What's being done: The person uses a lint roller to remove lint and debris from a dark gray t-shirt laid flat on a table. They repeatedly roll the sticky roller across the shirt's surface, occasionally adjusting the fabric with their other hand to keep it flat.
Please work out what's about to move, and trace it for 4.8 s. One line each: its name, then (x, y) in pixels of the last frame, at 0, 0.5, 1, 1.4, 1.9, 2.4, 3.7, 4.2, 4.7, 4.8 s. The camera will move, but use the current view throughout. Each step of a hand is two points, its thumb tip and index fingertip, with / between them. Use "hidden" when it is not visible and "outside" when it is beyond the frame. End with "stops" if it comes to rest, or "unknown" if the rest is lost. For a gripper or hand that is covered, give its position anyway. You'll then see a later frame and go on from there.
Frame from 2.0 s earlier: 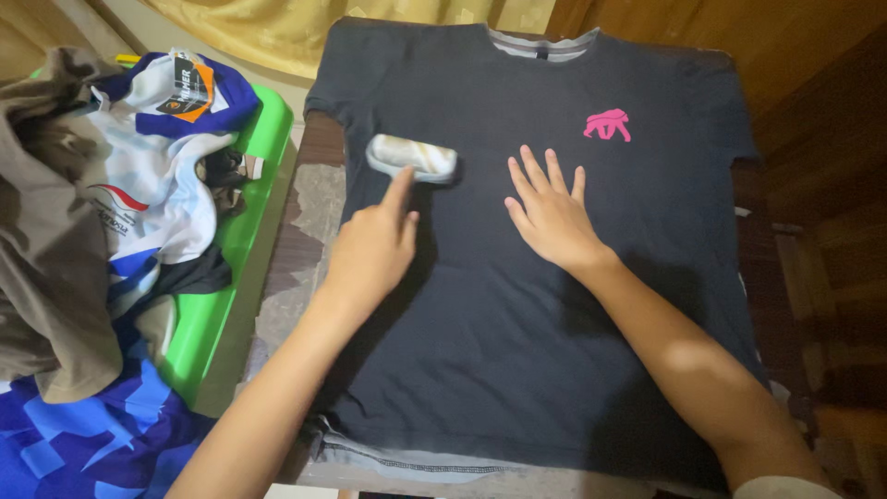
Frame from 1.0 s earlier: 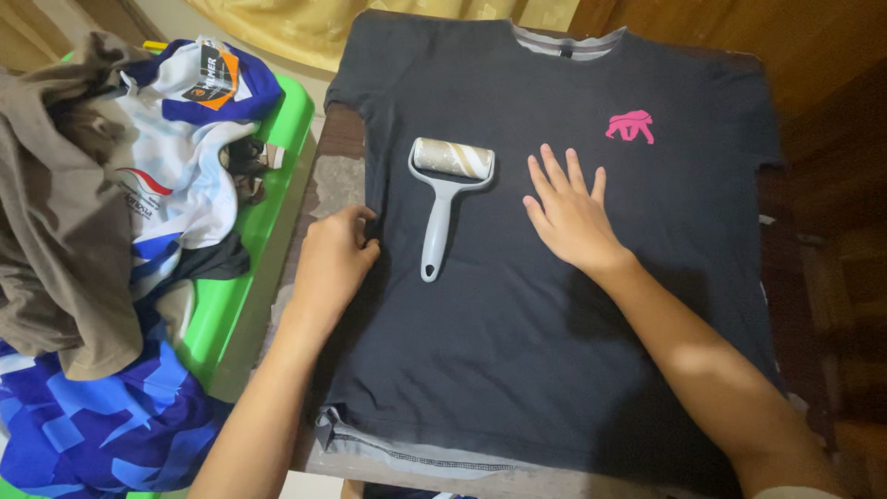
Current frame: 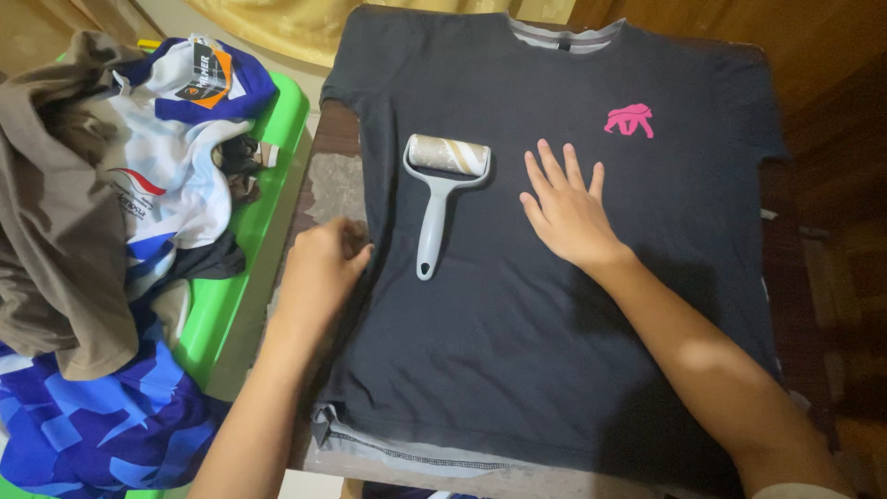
left hand: (367, 248)/(356, 233) (381, 252)/(359, 243) (360, 242)/(350, 236) (335, 249)/(334, 236) (371, 293)/(350, 273) (353, 380)/(336, 336) (305, 445)/(311, 426) (305, 468)/(310, 447) (342, 257)/(347, 232) (345, 195)/(352, 164)
right hand: (525, 199)/(530, 155) (524, 199)/(530, 155) (523, 199)/(531, 155) (523, 200)/(529, 155) (524, 200)/(529, 157) (525, 198)/(526, 157) (762, 492)/(739, 435) (780, 481)/(768, 467) (660, 402)/(640, 345) (581, 371)/(561, 312)

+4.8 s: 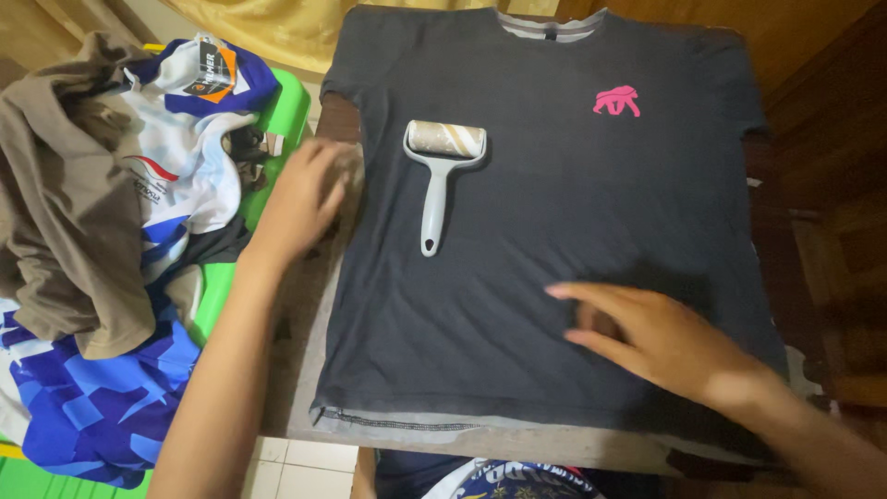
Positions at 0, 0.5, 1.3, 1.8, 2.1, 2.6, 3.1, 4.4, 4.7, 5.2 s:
gray lint roller: (441, 169) (452, 157) (429, 136) (414, 121) (430, 164) (404, 135) (410, 154) (412, 181) (396, 115) (417, 196)
left hand: (343, 185)/(348, 154) (371, 167)/(361, 129) (359, 166)/(362, 129) (357, 167)/(360, 129) (361, 167)/(361, 128) (357, 167)/(360, 123) (356, 167)/(359, 121) stops
right hand: (573, 341)/(552, 288) (439, 232)/(440, 191) (440, 186)/(437, 125) (413, 148)/(416, 104) (446, 199)/(436, 155) (404, 166)/(404, 122) (409, 186)/(411, 142) (413, 216)/(418, 169) (383, 146)/(397, 103) (415, 239)/(421, 186)

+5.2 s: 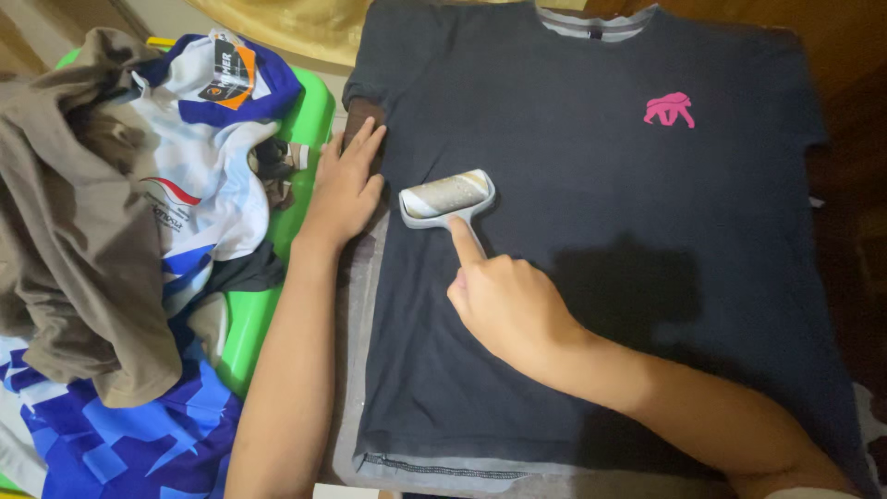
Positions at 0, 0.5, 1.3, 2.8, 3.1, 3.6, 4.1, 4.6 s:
gray lint roller: (459, 225) (467, 237) (535, 212) stops
left hand: (380, 182)/(381, 129) (387, 178)/(387, 135) (401, 191)/(402, 154) (381, 465)/(403, 416) (393, 491)/(397, 455) (375, 484)/(383, 459) outside/(372, 467) (364, 297)/(368, 272)
right hand: (459, 274)/(464, 215) (476, 288)/(472, 229) (601, 265)/(603, 204) (822, 461)/(848, 428) (824, 459)/(847, 426) (824, 456)/(842, 426) (830, 455)/(840, 425) (785, 356)/(786, 312)

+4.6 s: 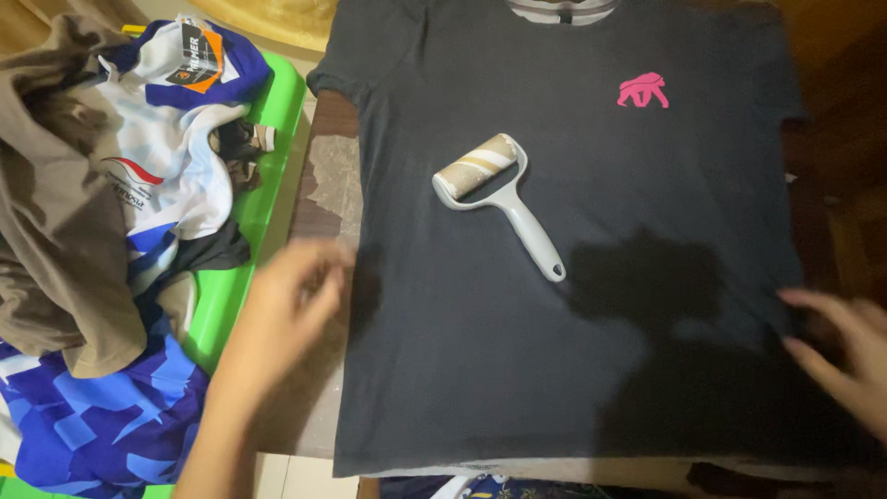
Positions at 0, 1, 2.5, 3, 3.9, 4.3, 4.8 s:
gray lint roller: (504, 198) (504, 198) (473, 201) (391, 187) (386, 204) (383, 241) (382, 190)
dark gray t-shirt with pink logo: (574, 233) (574, 231) (582, 249) stops
left hand: (335, 283)/(340, 259) (352, 157)/(333, 122) (492, 234)/(458, 162) (402, 228)/(395, 177) (397, 241)/(391, 189) (392, 280)/(386, 227) (394, 219)/(386, 172)
right hand: (766, 342)/(769, 298) (575, 242)/(580, 191) (548, 284)/(528, 247) (546, 278)/(531, 230) (541, 238)/(533, 189) stops

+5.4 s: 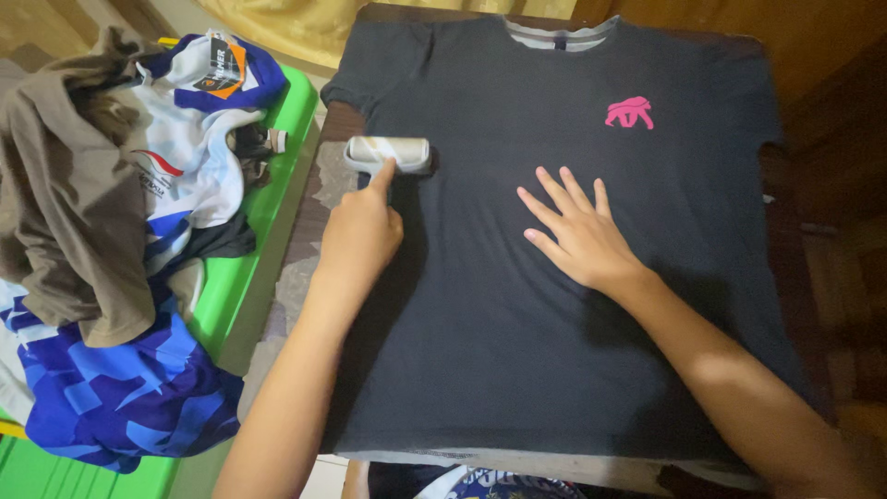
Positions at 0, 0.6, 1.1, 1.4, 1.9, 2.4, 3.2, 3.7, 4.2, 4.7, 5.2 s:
gray lint roller: (384, 176) (376, 232) (380, 211) (377, 248) (389, 190) (386, 244) (369, 267) (389, 190) (391, 275) (405, 240) (425, 212)
left hand: (385, 214)/(386, 161) (387, 278)/(389, 220) (392, 258)/(395, 199) (391, 297)/(390, 236) (400, 231)/(401, 176) (398, 291)/(397, 229) (393, 315)/(392, 251) (408, 230)/(409, 176) (418, 327)/(417, 258) (430, 286)/(427, 224) (444, 250)/(445, 196)

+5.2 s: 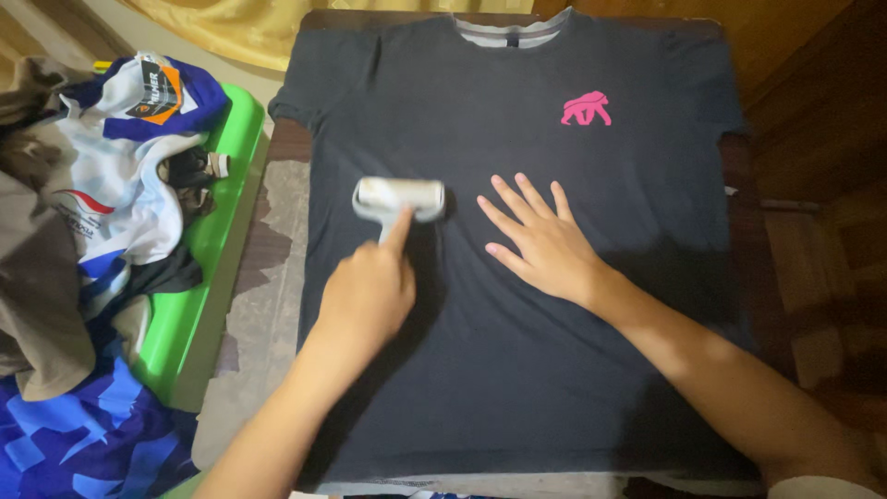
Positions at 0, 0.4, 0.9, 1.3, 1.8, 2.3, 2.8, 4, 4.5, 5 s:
gray lint roller: (394, 222) (400, 237) (402, 299) stops
dark gray t-shirt with pink logo: (517, 245) (517, 245) (517, 245) (518, 200) (506, 187) (507, 161) (511, 165) (519, 181) (527, 161) (522, 175)
left hand: (404, 264)/(402, 208) (414, 287)/(409, 223) (408, 245)/(407, 227) (377, 1)/outside outside (410, 5)/(407, 2) (413, 10)/(409, 5) (371, 202)/(350, 162) (351, 271)/(344, 212) (322, 285)/(312, 242)
right hand: (491, 249)/(482, 199) (492, 249)/(485, 198) (536, 181)/(521, 140) outside (641, 2)/outside (631, 18)/(636, 11) (639, 19)/(643, 14) (671, 220)/(699, 179) (732, 309)/(756, 262) (734, 337)/(760, 283)

